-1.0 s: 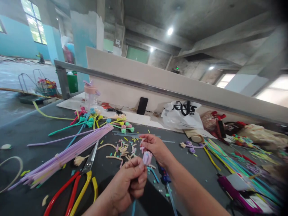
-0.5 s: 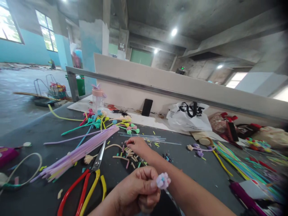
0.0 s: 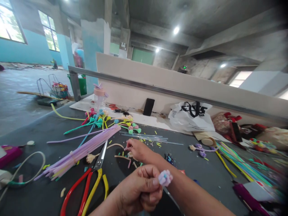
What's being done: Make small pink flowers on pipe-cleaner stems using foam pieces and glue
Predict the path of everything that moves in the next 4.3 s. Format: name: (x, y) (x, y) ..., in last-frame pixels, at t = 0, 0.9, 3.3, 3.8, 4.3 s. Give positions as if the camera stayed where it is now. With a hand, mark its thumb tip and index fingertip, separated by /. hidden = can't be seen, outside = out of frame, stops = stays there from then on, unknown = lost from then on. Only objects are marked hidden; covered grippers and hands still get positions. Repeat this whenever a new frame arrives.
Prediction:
pink flower on blue pipe-cleaner stem: (163, 179) (155, 164) (148, 161) (151, 166) (155, 169)
small pink foam piece: (126, 148) (150, 144) (197, 171) (162, 165) (161, 167)
left hand: (159, 183)/(157, 182) (153, 168)/(150, 169) (148, 162)/(151, 157) (150, 167)/(147, 170) (155, 172)/(148, 173)
right hand: (128, 150)/(126, 149) (150, 141)/(150, 143) (202, 169)/(201, 169) (166, 162)/(166, 162) (164, 165)/(164, 165)

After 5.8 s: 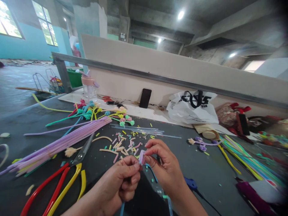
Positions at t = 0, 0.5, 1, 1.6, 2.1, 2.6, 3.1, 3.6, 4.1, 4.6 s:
pink flower on blue pipe-cleaner stem: (141, 161) (141, 162) (140, 160) (140, 158) (136, 156) (133, 155) (131, 158) (137, 156) (141, 161) (143, 162)
blue hot glue gun: (184, 182) (184, 182) (184, 182) (184, 182) (184, 182) (184, 182) (168, 173) (191, 181) outside (185, 211)
left hand: (141, 165)/(135, 168) (142, 168)/(135, 168) (139, 165)/(134, 166) (140, 163)/(136, 164) (138, 161)/(134, 166) (137, 162)/(132, 167) (139, 164)/(130, 167) (139, 162)/(139, 168) (145, 169)/(139, 174) (144, 170)/(140, 175)
right hand: (146, 154)/(145, 159) (146, 154)/(146, 160) (149, 152)/(144, 147) (150, 150)/(145, 145) (154, 143)/(151, 140) (181, 166)/(173, 157) (186, 189)/(174, 165) (184, 191)/(180, 174) (171, 211)/(172, 212) (166, 207)/(168, 195)

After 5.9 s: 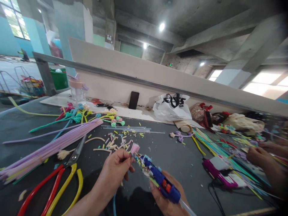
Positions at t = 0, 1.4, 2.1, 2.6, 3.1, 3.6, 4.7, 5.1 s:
pink flower on blue pipe-cleaner stem: (134, 152) (136, 153) (136, 152) (128, 146) (129, 138) (113, 135) (110, 132) (105, 135)
blue hot glue gun: (160, 179) (166, 180) (161, 180) (167, 159) stops
left hand: (134, 157)/(132, 162) (137, 160)/(135, 163) (137, 158)/(134, 164) (131, 152)/(130, 154) (131, 144)/(129, 147) (115, 137)/(114, 143) (111, 138)/(109, 143) (107, 140)/(106, 146)
right hand: (153, 181)/(153, 186) (155, 181)/(153, 182) (154, 182)/(155, 187) (163, 168)/(165, 165) (175, 167)/(171, 161) (135, 150)/(130, 149) (135, 169)/(130, 165) (156, 133)/(148, 128)

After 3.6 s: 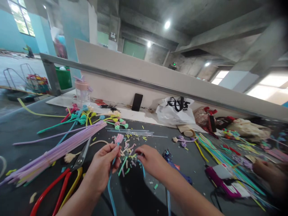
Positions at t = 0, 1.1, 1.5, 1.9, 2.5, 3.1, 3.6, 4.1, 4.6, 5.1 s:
pink flower on blue pipe-cleaner stem: (118, 142) (117, 141) (111, 143) (111, 147) (133, 173) (139, 192) (135, 180) (133, 173) stops
small pink foam piece: hidden hidden hidden hidden hidden hidden (127, 142) (140, 148) (137, 171) (135, 172)
left hand: (121, 145)/(120, 150) (118, 148)/(116, 152) (114, 148)/(112, 154) (112, 153)/(111, 159) (131, 177)/(126, 182) (131, 195)/(129, 198) (131, 184)/(127, 187) (128, 177)/(126, 182) (125, 178)/(130, 183) (124, 178)/(128, 186)
right hand: (139, 157)/(134, 155) (138, 176)/(134, 171) (161, 141)/(153, 135) (113, 146)/(114, 142) (133, 148)/(131, 147) (138, 143)/(134, 143) (128, 147)/(128, 147) (143, 150)/(141, 149) (145, 172)/(140, 177) (140, 174)/(139, 178)

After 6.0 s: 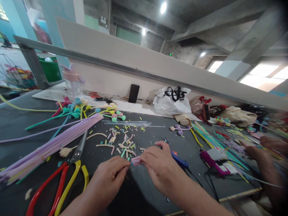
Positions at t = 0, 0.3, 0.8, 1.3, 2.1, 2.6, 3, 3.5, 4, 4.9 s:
pink flower on blue pipe-cleaner stem: (134, 162) (134, 161) (134, 164) (135, 168) (132, 153) (135, 150) (138, 155) (137, 158) (137, 159) (113, 140)
left hand: (125, 167)/(133, 169) (129, 166)/(130, 169) (129, 168)/(127, 174) (130, 171)/(129, 178) (138, 159)/(134, 162) (137, 155)/(133, 158) (139, 158)/(134, 162) (138, 161)/(133, 166) (137, 164)/(133, 168) (119, 146)/(115, 149)
right hand: (147, 161)/(139, 165) (151, 154)/(143, 154) (141, 168)/(136, 154) (142, 171)/(135, 163) (135, 164)/(130, 173) (139, 164)/(136, 167) (142, 160)/(143, 146) (141, 161)/(142, 149) (140, 161)/(140, 151) (149, 186)/(143, 176)

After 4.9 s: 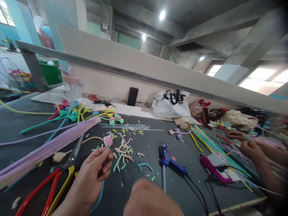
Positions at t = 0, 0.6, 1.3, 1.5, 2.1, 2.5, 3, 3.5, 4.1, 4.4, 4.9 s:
pink flower on blue pipe-cleaner stem: (108, 145) (102, 142) (97, 139) (99, 140) (97, 139) (101, 141) (139, 133) (132, 132) (118, 127) (124, 132) (130, 137)
left hand: (113, 151)/(109, 155) (108, 146)/(105, 152) (102, 144)/(100, 149) (103, 144)/(101, 150) (102, 145)/(100, 149) (106, 146)/(103, 151) (143, 140)/(138, 146) (134, 136)/(128, 141) (122, 132)/(119, 136) (128, 137)/(124, 140) (134, 143)/(130, 145)
right hand: (143, 195)/(136, 185) (121, 132)/(121, 129) (137, 142)/(132, 141) (135, 139)/(131, 137) (112, 134)/(108, 134) (111, 138)/(111, 138) (184, 129)/(179, 120) (155, 123)/(151, 124) (137, 134)/(132, 134) (167, 144)/(158, 140) (161, 148)/(154, 145)

